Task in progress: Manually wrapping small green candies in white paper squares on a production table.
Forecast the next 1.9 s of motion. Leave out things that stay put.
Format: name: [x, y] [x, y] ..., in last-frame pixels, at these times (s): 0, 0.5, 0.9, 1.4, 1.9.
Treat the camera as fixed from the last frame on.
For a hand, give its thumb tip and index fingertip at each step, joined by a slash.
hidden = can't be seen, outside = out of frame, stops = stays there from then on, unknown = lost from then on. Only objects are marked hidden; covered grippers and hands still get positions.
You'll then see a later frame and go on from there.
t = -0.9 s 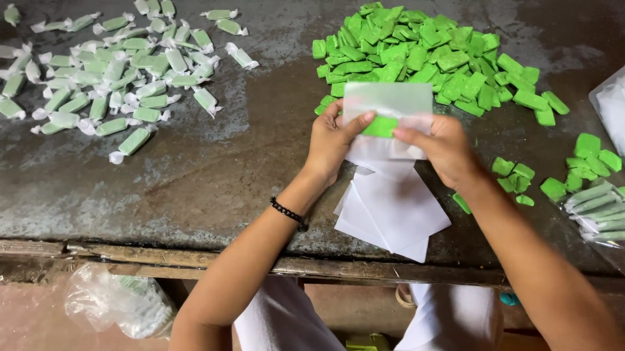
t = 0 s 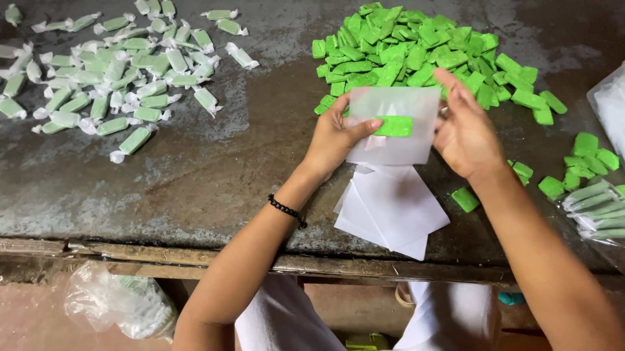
translucent white paper square: [393, 125] [393, 125] [405, 109] [386, 119] [391, 128]
left hand: [381, 122]/[370, 94] [379, 123]/[373, 100] [379, 129]/[376, 77] [380, 123]/[365, 109] [389, 126]/[387, 114]
right hand: [451, 92]/[436, 76] [397, 121]/[397, 122] [414, 117]/[414, 111] [407, 133]/[415, 96] [393, 129]/[412, 90]

